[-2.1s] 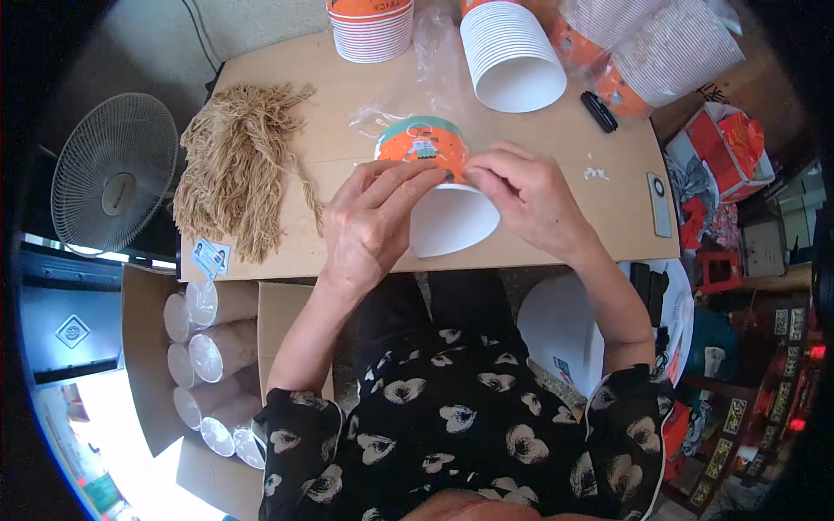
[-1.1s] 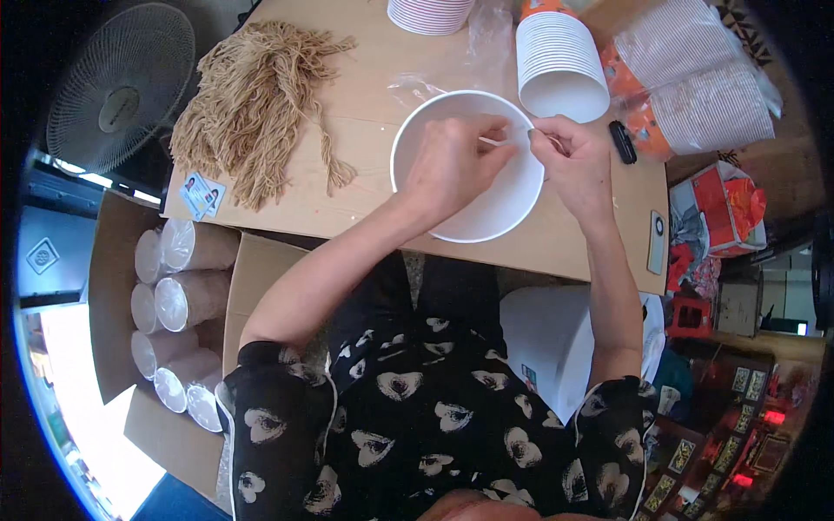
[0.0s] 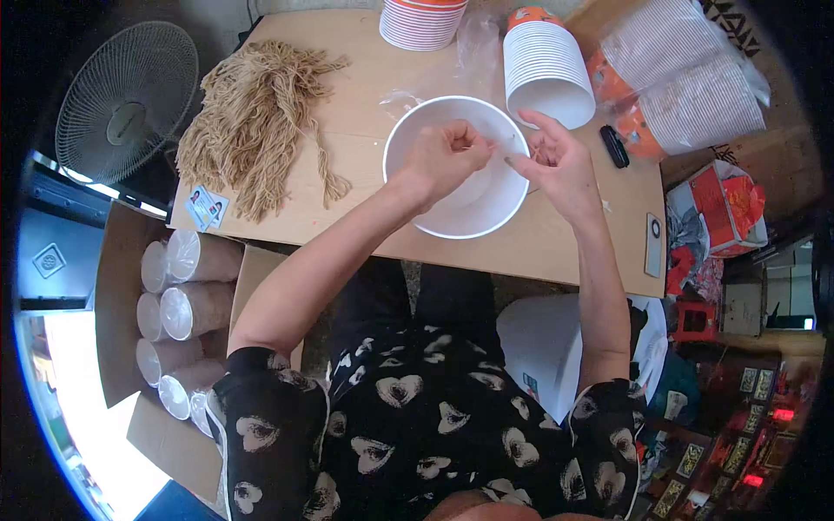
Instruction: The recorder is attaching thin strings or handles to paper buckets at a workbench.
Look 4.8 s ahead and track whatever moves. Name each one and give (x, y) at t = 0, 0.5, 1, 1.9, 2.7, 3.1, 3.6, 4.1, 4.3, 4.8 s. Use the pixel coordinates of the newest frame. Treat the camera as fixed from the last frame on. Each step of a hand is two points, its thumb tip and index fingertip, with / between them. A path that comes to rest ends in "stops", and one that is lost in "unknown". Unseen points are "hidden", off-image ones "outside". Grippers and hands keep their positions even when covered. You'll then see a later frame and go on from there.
orange paper bucket with white interior: (456, 168) (459, 166) (468, 141) (526, 208) (515, 201) (516, 199) (509, 197) (510, 203) stops
thin tan string: (500, 147) (502, 119) (554, 144) (500, 131) (494, 134) (515, 139) (519, 134) (521, 179) (520, 182) (502, 169)
left hand: (488, 154)/(484, 158) (502, 98)/(495, 110) (490, 90)/(486, 97) (523, 101)/(519, 96) (498, 146)/(490, 89) (500, 143)/(499, 137) (523, 123)/(522, 128) (498, 139)/(494, 145) (497, 141)/(494, 146) (502, 137)/(505, 141)
right hand: (509, 159)/(520, 116) (513, 138)/(513, 118) (574, 149)/(558, 136) (507, 134)/(500, 124) (503, 138)/(496, 131) (534, 124)/(525, 116) (537, 115)/(523, 112) (546, 135)/(529, 125) (533, 137)/(523, 125) (526, 177)/(520, 168)

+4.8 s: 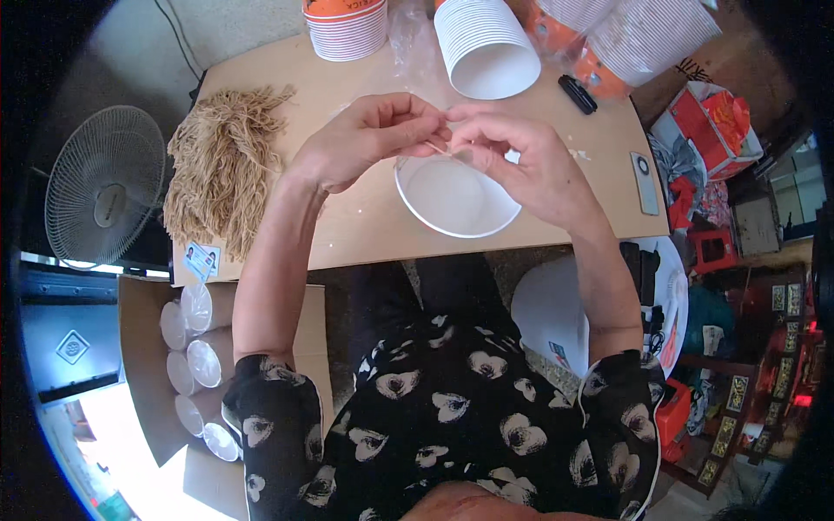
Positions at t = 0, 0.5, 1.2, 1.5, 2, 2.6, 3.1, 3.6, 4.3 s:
thin tan string: (440, 150) (434, 143) (462, 143) (451, 143) (452, 142) (451, 142) (443, 142) (443, 148) (443, 149)
left hand: (432, 119)/(441, 122) (439, 132)/(446, 119) (451, 140)/(456, 153) (438, 154)/(446, 147) (445, 155)/(449, 125) (435, 151)/(439, 148) (430, 145)/(433, 140) (432, 148)/(433, 142) (432, 152)/(434, 147)
right hand: (463, 151)/(456, 143) (471, 142)/(465, 147) (483, 138)/(477, 141) (466, 134)/(459, 135) (455, 138)/(454, 146) (464, 123)/(450, 117) (455, 155)/(465, 141) (448, 155)/(453, 151) (450, 153)/(447, 153)

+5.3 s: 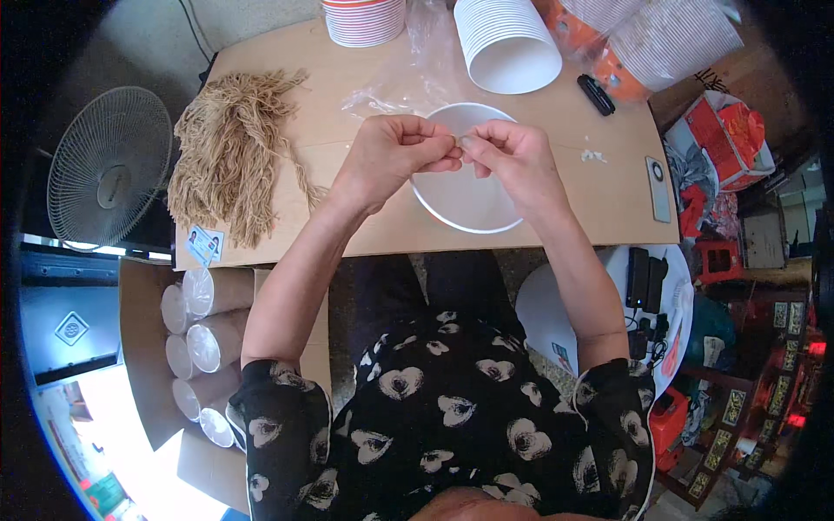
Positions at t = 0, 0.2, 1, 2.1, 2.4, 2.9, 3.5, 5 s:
thin tan string: (459, 142) (459, 142) (461, 142) (458, 145) (455, 148) (457, 153) (457, 158) (466, 162)
left hand: (449, 140)/(451, 141) (451, 143)/(453, 140) (455, 150)/(455, 141) (448, 147)/(452, 137) (445, 151)/(447, 140) (447, 157)/(449, 147) (448, 162)/(450, 152) (453, 167)/(450, 162)
right hand: (463, 141)/(458, 143) (463, 140)/(458, 142) (466, 139)/(462, 142) (464, 140)/(456, 137) (460, 147)/(454, 141) (462, 158)/(460, 156) (464, 157)/(456, 152) (471, 156)/(467, 162)

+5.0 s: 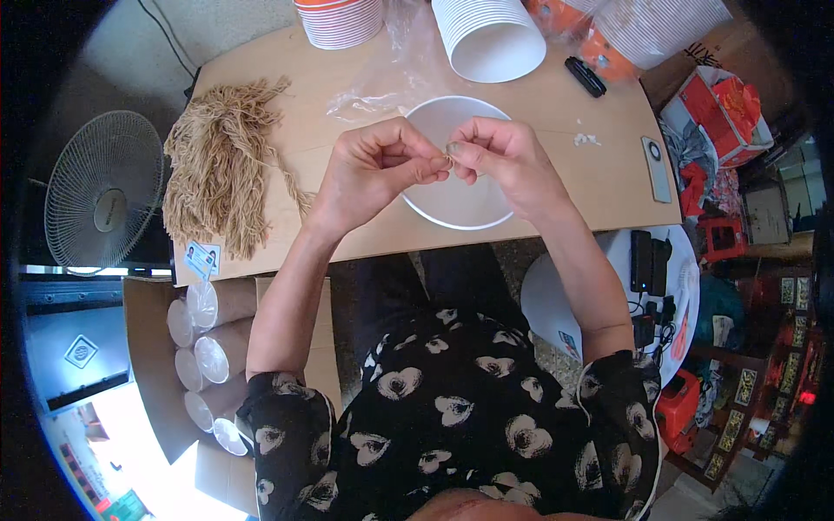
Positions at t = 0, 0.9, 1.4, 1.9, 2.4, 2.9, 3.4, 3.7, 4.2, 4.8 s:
thin tan string: (450, 158) (450, 152) (443, 152) (452, 148) (449, 142) (443, 151) (436, 145) (432, 135) (436, 131) (445, 134)
left hand: (436, 164)/(433, 159) (431, 151)/(435, 142) (426, 142)/(433, 144) (428, 140)/(435, 148) (436, 154)/(441, 153) (425, 152)/(432, 148) (398, 121)/(411, 127) (381, 108)/(397, 113) (417, 128)/(428, 129) (444, 111)/(455, 137)
right hand: (453, 150)/(451, 157) (459, 157)/(461, 143) (452, 161)/(463, 149) (460, 157)/(463, 147) (457, 150)/(461, 145) (465, 157)/(455, 163) (471, 152)/(470, 152) (468, 151)/(463, 146) (453, 143)/(448, 137) (478, 125)/(473, 117)

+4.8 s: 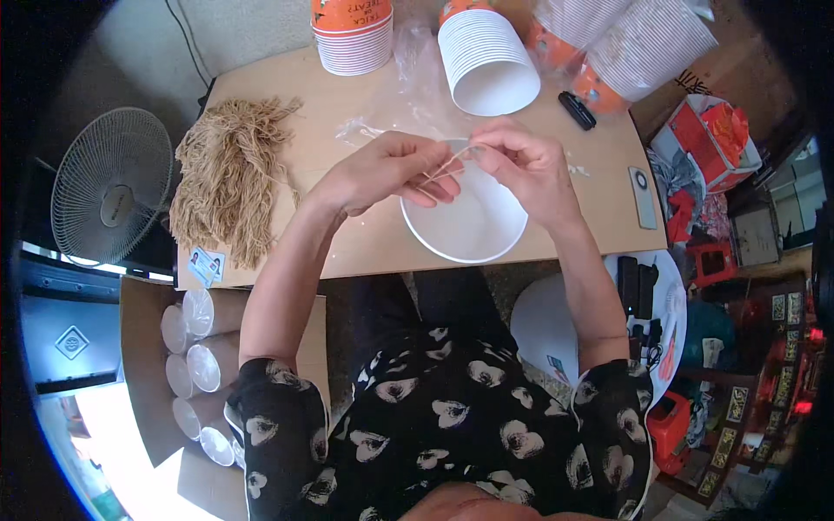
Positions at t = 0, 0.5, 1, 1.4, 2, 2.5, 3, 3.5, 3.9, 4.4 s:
thin tan string: (446, 163) (447, 162) (451, 167) (457, 158) (444, 164) (450, 162) (451, 160) (445, 164) (423, 197) (429, 185)
left hand: (446, 142)/(454, 166) (441, 152)/(453, 171) (435, 157)/(445, 167) (435, 168)/(443, 165) (440, 175)/(442, 142) (444, 170)/(444, 148) (444, 178)/(450, 163) (438, 175)/(437, 167) (439, 173)/(439, 166) (439, 165)/(437, 155)
right hand: (475, 157)/(471, 149) (477, 150)/(471, 146) (479, 154)/(472, 149) (476, 153)/(467, 151) (458, 154)/(455, 157) (458, 159)/(457, 167) (455, 161)/(455, 166) (453, 160)/(453, 163) (461, 168)/(457, 157) (441, 191)/(445, 180)

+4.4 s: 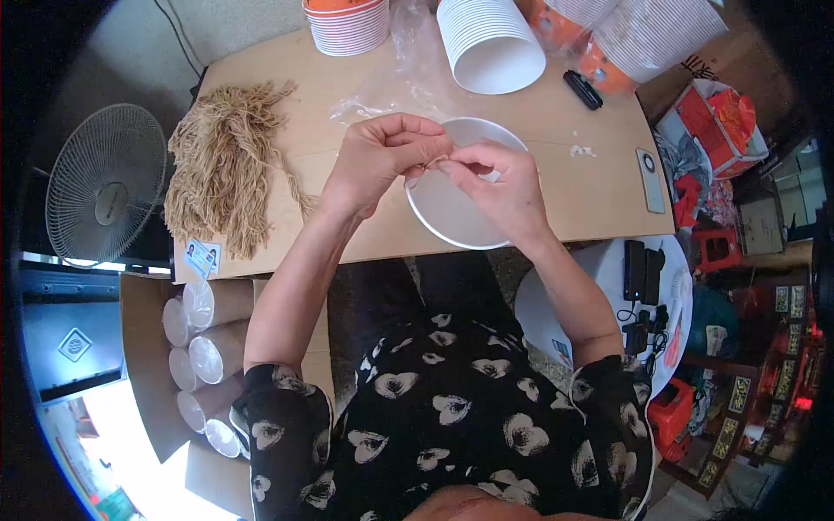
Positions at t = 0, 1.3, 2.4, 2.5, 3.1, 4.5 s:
thin tan string: (430, 165) (453, 150) (458, 161) (458, 161) (459, 162) (457, 174)
left hand: (441, 144)/(439, 134) (442, 155)/(439, 135) (450, 167)/(446, 143) (450, 168)/(446, 146) (450, 162)/(450, 155) (441, 184)/(444, 174)
right hand: (444, 171)/(447, 160) (461, 157)/(462, 154) (464, 161)/(460, 155) (463, 162)/(460, 156) (478, 152)/(474, 150) (471, 171)/(467, 165)

